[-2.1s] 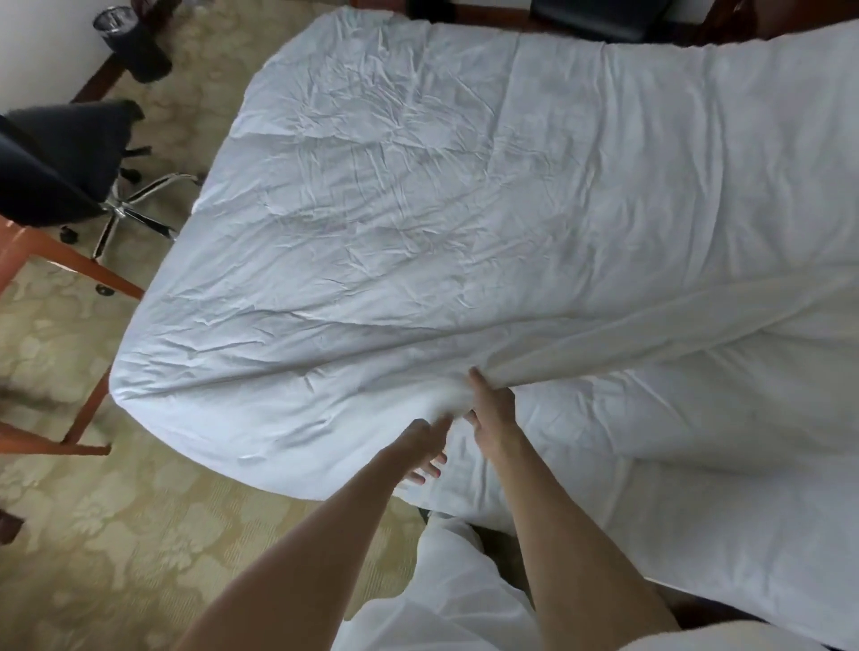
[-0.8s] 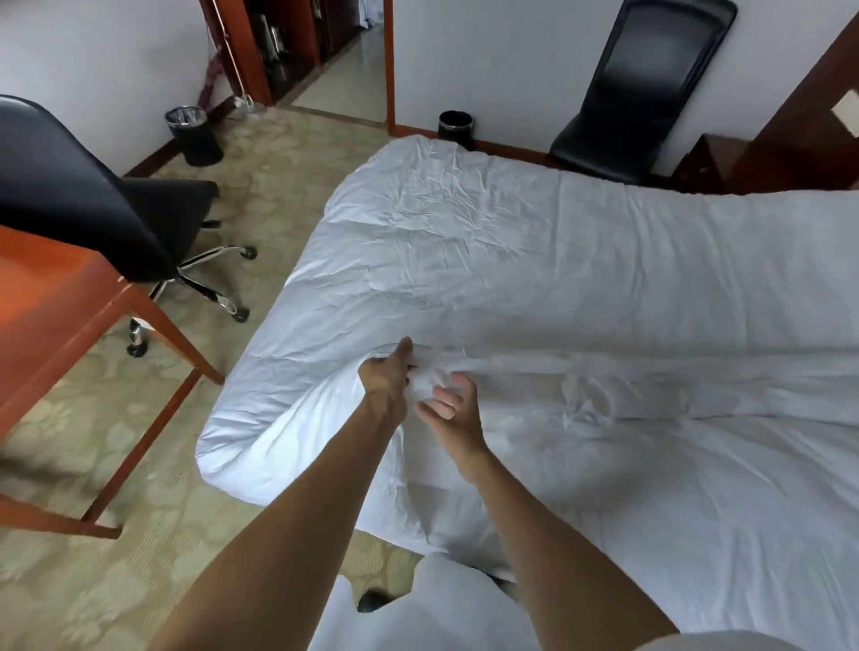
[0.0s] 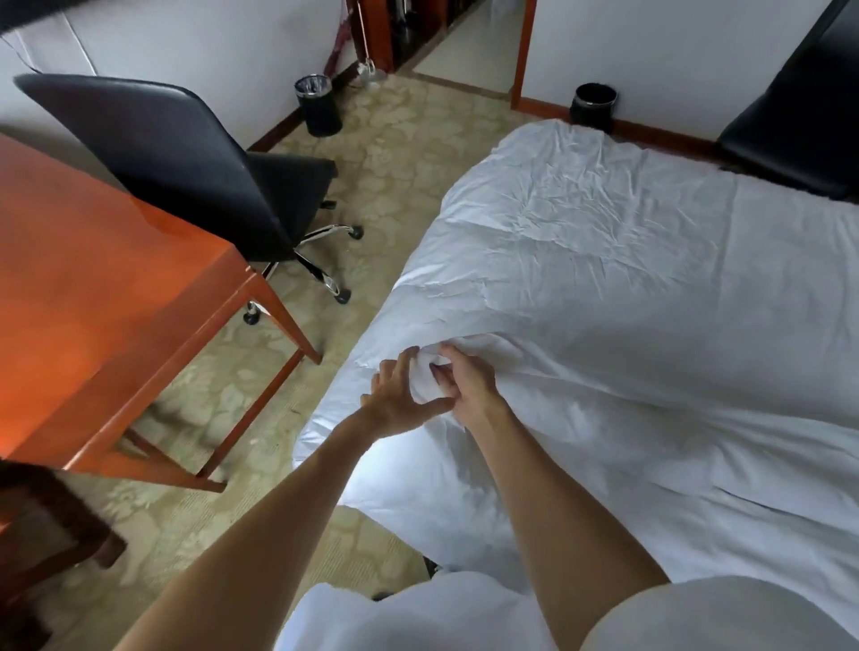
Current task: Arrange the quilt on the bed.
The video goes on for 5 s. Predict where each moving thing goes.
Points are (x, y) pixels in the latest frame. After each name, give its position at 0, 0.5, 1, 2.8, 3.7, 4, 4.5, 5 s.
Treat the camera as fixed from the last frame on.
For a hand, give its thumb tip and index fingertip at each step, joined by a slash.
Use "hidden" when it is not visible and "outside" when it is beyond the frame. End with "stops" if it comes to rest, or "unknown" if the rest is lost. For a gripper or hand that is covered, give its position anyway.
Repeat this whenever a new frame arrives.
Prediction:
white quilt: (631, 376) (596, 361) (475, 350) (497, 191) (508, 135) (519, 115) (552, 142) (745, 382)
left hand: (451, 400)/(416, 350) (378, 332)/(370, 342) (359, 323)/(342, 332) (371, 254)/(367, 253) (418, 163)/(415, 168) (437, 132)/(444, 134) (442, 150)/(437, 148) (469, 106)/(465, 110)
right hand: (435, 345)/(436, 349) (423, 328)/(426, 332) (331, 370)/(337, 398) (358, 305)/(358, 285) (431, 164)/(421, 171) (442, 128)/(434, 138) (436, 199)/(432, 198) (477, 150)/(479, 159)

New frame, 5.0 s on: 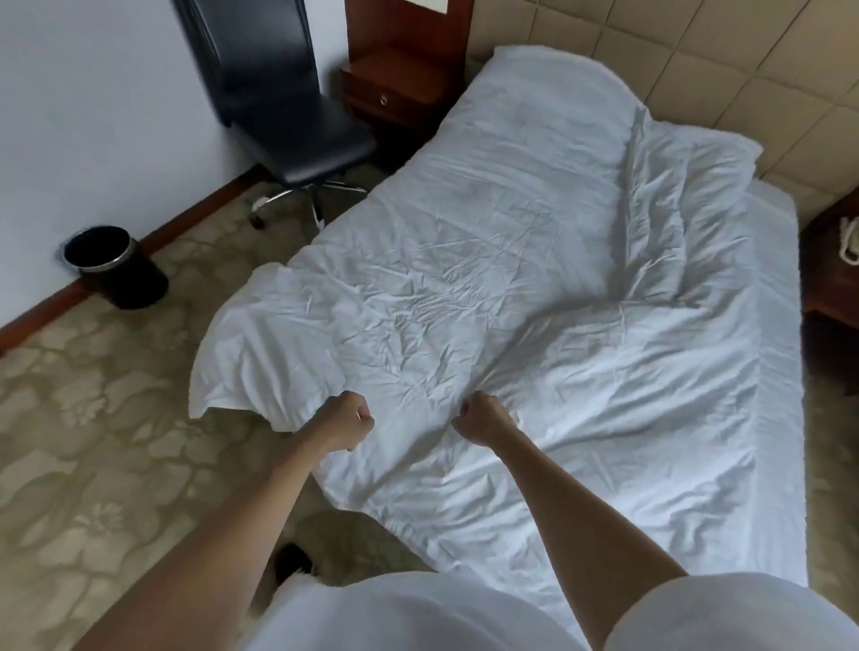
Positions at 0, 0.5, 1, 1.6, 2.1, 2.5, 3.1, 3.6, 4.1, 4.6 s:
left hand: (361, 419)/(363, 428) (139, 356)/(138, 366) (42, 243)/(49, 254) (55, 135)/(57, 146) (123, 80)/(118, 85) (204, 70)/(200, 74) (327, 74)/(323, 76) (413, 73)/(408, 76) (454, 70)/(449, 76) (487, 67)/(483, 70)
right hand: (456, 420)/(457, 419) (241, 371)/(230, 359) (117, 252)/(115, 244) (98, 154)/(95, 148) (147, 103)/(137, 102) (232, 101)/(226, 110) (331, 106)/(319, 98) (397, 102)/(389, 93) (445, 107)/(440, 96) (490, 96)/(481, 93)

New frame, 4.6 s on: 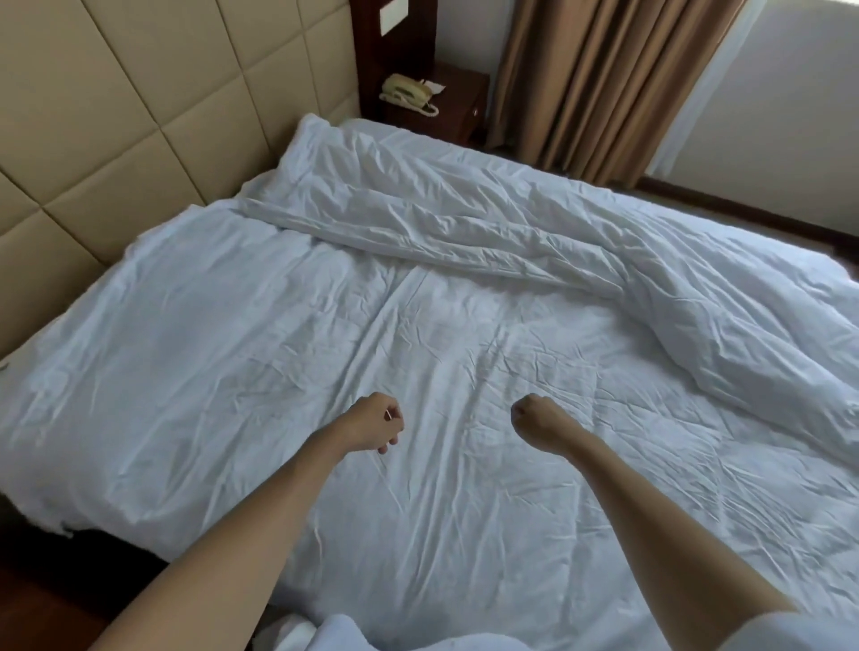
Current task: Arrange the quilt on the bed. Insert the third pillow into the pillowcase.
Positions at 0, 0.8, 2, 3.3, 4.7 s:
white quilt: (470, 362) (470, 362) (437, 284) (457, 312) (549, 333)
left hand: (393, 421)/(397, 431) (266, 246)/(265, 254) (307, 265)/(327, 238) (347, 313)/(360, 302) (506, 345)/(505, 343)
right hand: (528, 413)/(527, 431) (355, 272)/(355, 279) (405, 255)/(413, 267) (425, 360)/(436, 343) (589, 363)/(612, 355)

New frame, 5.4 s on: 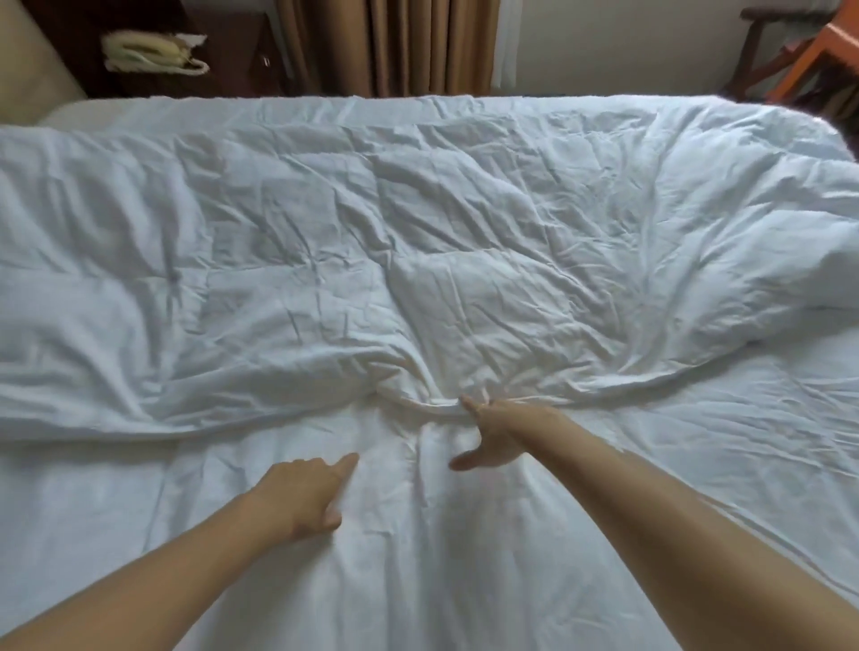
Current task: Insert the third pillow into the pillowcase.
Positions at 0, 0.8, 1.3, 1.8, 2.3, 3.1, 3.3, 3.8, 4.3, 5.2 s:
white quilt: (429, 349) outside outside outside outside outside hidden hidden hidden hidden
left hand: (341, 499)/(361, 440) outside outside outside outside unknown
right hand: (453, 466)/(460, 388) outside outside outside outside unknown

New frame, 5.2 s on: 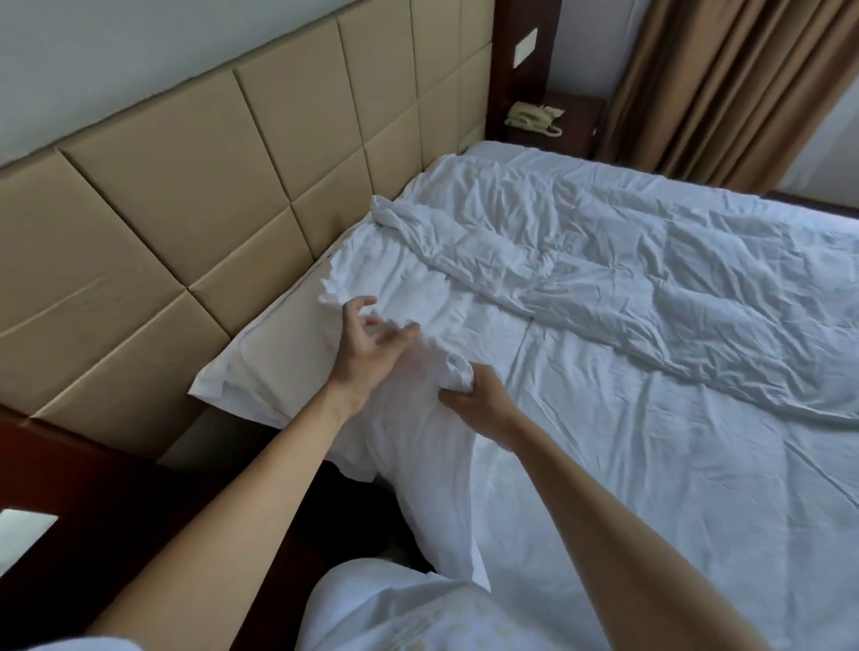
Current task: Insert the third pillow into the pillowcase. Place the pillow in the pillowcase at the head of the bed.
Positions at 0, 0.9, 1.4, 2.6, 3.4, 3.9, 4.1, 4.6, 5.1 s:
white quilt: (631, 349) (639, 368) (601, 293) (482, 141) (536, 109) (643, 329) stops
left hand: (418, 323)/(386, 299) (423, 201)/(394, 223) (359, 141)/(348, 169) outside outside/(418, 11) (437, 101)/(440, 107) (419, 104)/(422, 112) (411, 162)/(412, 172) (477, 235)/(477, 246)
right hand: (446, 398)/(451, 397) (511, 399)/(510, 416) (530, 261)/(523, 269) (513, 1)/outside (544, 42)/(540, 38) (532, 119)/(529, 131) (529, 119)/(526, 130) (549, 179)/(548, 191) (659, 268)/(648, 280)

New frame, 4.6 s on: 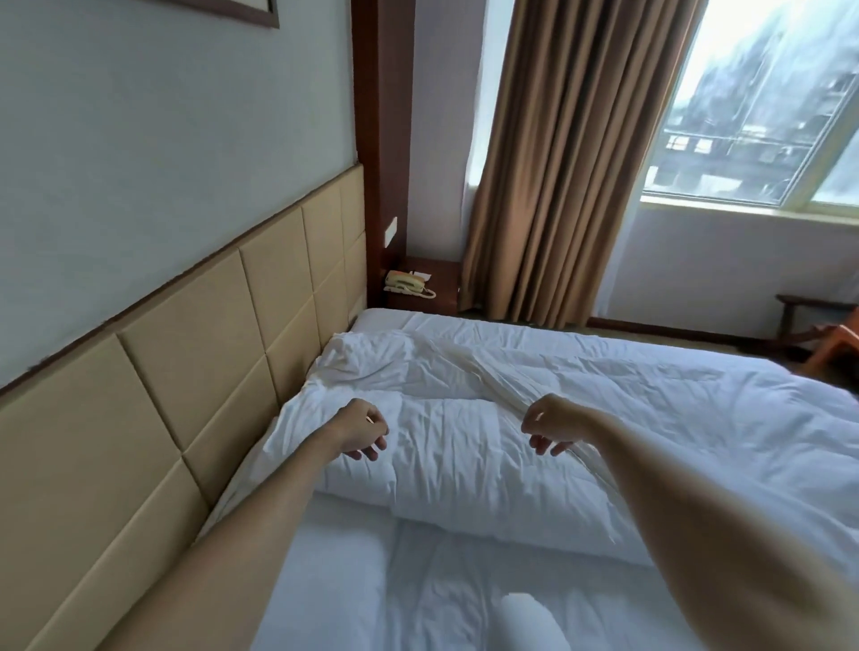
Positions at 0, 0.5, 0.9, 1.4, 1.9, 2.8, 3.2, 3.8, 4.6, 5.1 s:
white quilt: (550, 463) (550, 463) (550, 463) (550, 463) (550, 463) (550, 463) (550, 463) outside outside outside
left hand: (380, 426)/(383, 437) (484, 509)/(484, 521) (708, 621)/(710, 634) outside outside outside outside outside outside outside
right hand: (529, 424)/(528, 433) (683, 525)/(674, 536) outside outside outside outside outside outside outside outside

